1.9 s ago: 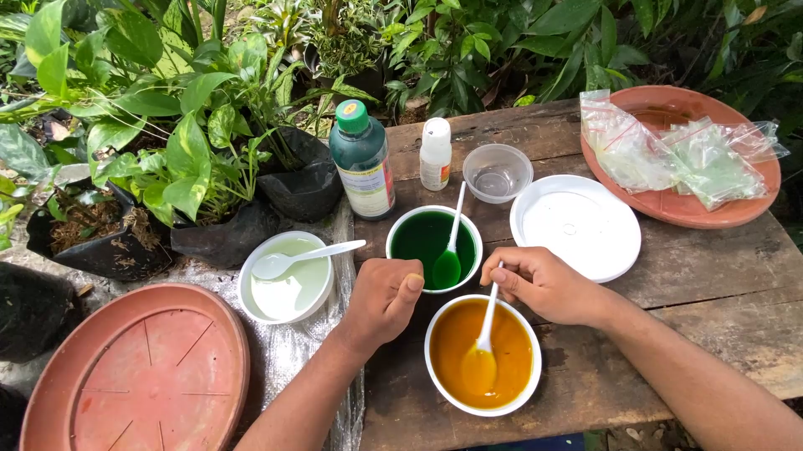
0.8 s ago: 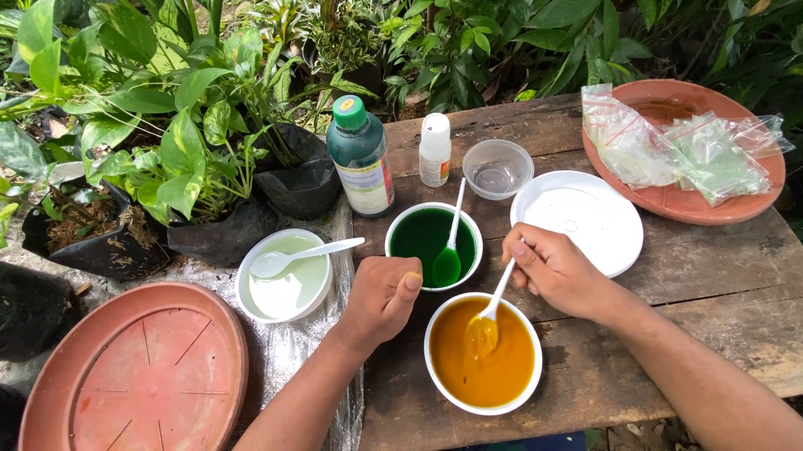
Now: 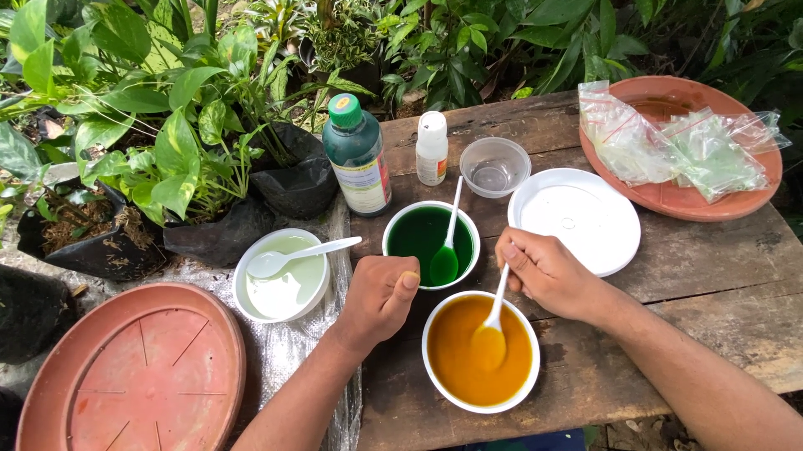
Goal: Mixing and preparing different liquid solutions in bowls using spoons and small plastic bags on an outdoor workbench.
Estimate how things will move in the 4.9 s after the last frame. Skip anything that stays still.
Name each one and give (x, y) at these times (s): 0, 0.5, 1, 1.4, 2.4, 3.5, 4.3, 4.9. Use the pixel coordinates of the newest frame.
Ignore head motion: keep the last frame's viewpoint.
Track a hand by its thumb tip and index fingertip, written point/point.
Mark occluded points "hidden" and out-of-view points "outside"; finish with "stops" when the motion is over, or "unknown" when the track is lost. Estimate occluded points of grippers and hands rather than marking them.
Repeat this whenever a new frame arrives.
white plastic spoon: (496, 314) (477, 313) (481, 330) (492, 314) (479, 326) (492, 323) (478, 323) (486, 324)
right hand: (506, 240)/(500, 271) (494, 248)/(491, 272) (485, 259)/(488, 286) (504, 240)/(501, 268) (484, 262)/(489, 282) (492, 256)/(495, 278) (486, 261)/(490, 278) (486, 264)/(495, 278)

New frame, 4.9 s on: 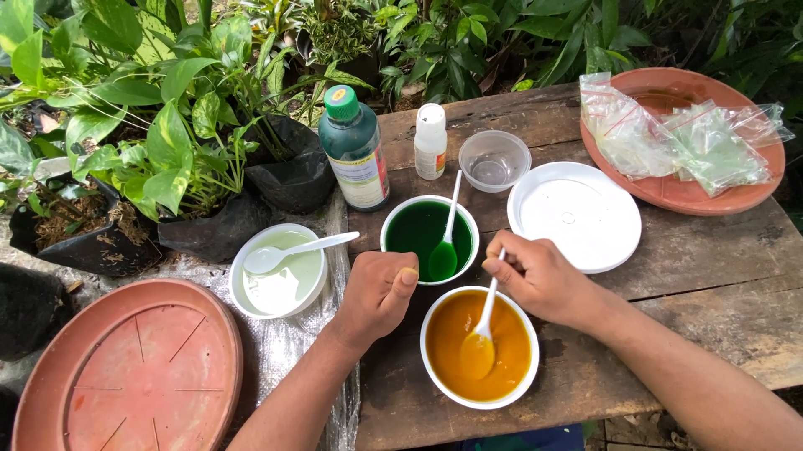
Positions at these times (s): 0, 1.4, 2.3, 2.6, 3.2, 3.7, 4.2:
white plastic spoon: (486, 319) (473, 309) (489, 292) (486, 316) (479, 295) (483, 328) (490, 304)
right hand: (486, 259)/(495, 273) (478, 258)/(493, 266) (495, 238)/(510, 255) (480, 258)/(489, 267) (498, 239)/(488, 255) (485, 258)/(485, 287) (504, 233)/(496, 264)

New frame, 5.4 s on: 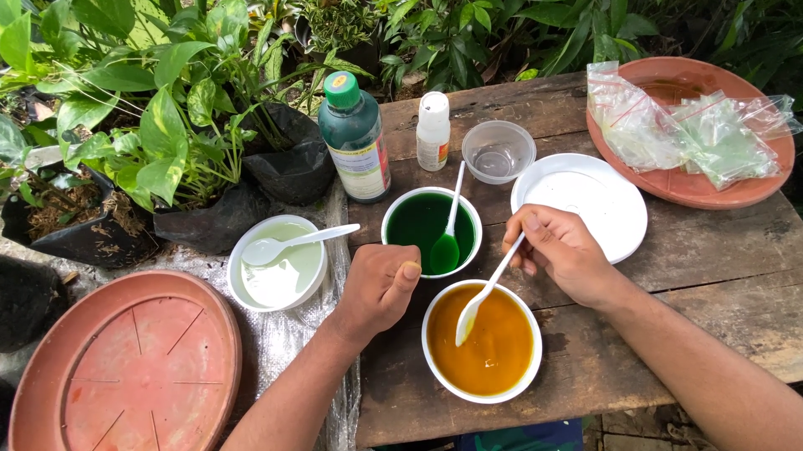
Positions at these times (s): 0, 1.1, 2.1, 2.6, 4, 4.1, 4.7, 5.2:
white plastic spoon: (484, 292) (497, 311) (495, 290) (500, 317) (501, 310) (499, 318) (480, 290) (502, 318)
right hand: (524, 213)/(505, 243) (502, 229)/(498, 265) (517, 215)/(505, 246) (498, 237)/(501, 271) (500, 238)/(498, 271) (492, 246)/(496, 280) (511, 222)/(497, 250) (497, 244)/(496, 277)

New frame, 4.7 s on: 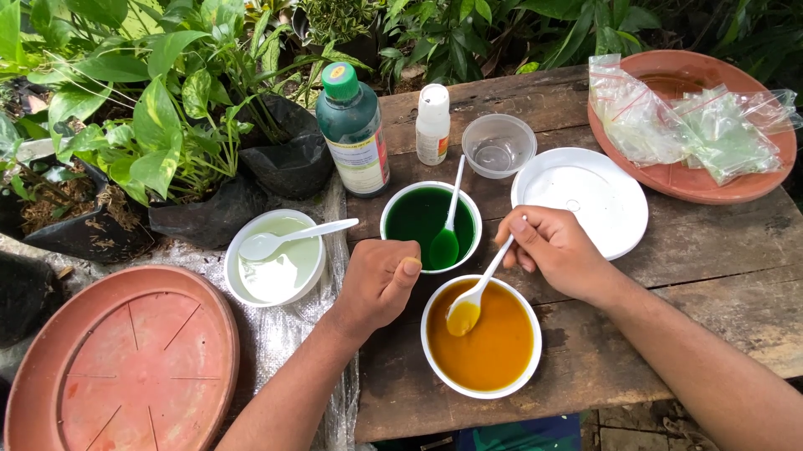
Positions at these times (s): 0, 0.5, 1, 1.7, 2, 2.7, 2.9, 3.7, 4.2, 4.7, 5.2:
white plastic spoon: (481, 286) (502, 313) (480, 290) (477, 310) (496, 288) (484, 291) (499, 295) (499, 302) (489, 295) (478, 307) (496, 306)
right hand: (512, 217)/(497, 245) (498, 239)/(496, 272) (507, 223)/(495, 252) (493, 240)/(487, 271) (512, 217)/(501, 247) (508, 222)/(496, 250) (507, 224)/(500, 255) (500, 231)/(497, 265) (504, 225)/(498, 257) (491, 238)/(486, 268) (498, 233)/(493, 266)

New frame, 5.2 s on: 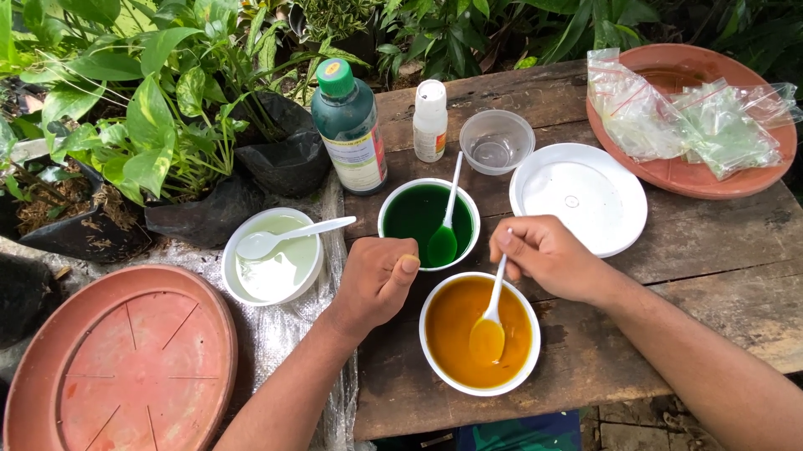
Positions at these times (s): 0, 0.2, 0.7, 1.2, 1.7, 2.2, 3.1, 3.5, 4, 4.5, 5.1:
white plastic spoon: (494, 303) (471, 306) (496, 307) (478, 287) (476, 279) (469, 297) (485, 279) (475, 301) (500, 304) (496, 299) (498, 298)
right hand: (496, 230)/(491, 263) (487, 241)/(482, 270) (492, 234)/(493, 268) (501, 222)/(494, 252) (498, 222)/(490, 251) (487, 239)/(479, 265) (511, 212)/(496, 236) (491, 231)/(485, 260) (498, 225)/(493, 261) (502, 221)/(498, 254) (504, 218)/(497, 251)

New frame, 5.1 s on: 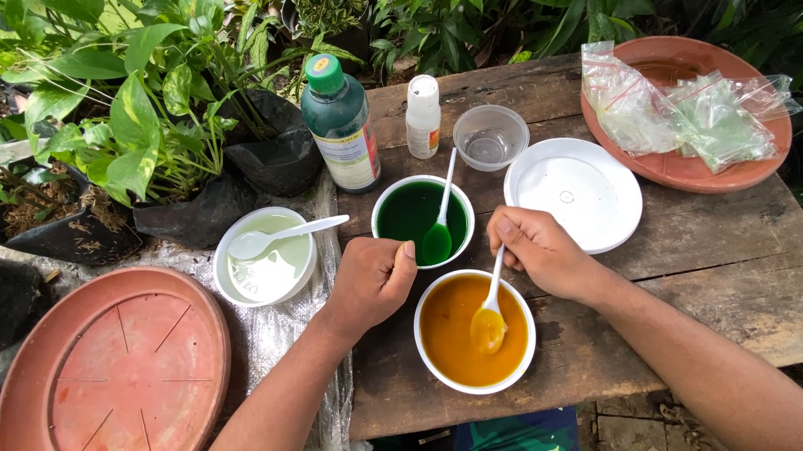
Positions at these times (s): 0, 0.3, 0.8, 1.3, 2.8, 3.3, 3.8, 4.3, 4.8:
white plastic spoon: (492, 296) (472, 299) (473, 314) stops
small clear zip bag with red seal: hidden hidden hidden hidden (447, 121) (372, 78) outside (348, 196) (398, 271)
left hand: (407, 237)/(395, 285) (405, 236)/(402, 286) (411, 239)/(384, 277) (411, 239)/(387, 278) (348, 78)/(356, 113) (231, 34)/(265, 77) outside/(157, 43) (260, 157)/(257, 51) (427, 272)/(410, 207)
right hand: (498, 215)/(491, 248) (487, 225)/(478, 257) (512, 221)/(508, 218) (659, 118)/(667, 123) (418, 260)/(414, 96) (456, 232)/outside (465, 152)/outside (452, 238)/(430, 18) (478, 246)/(429, 29)

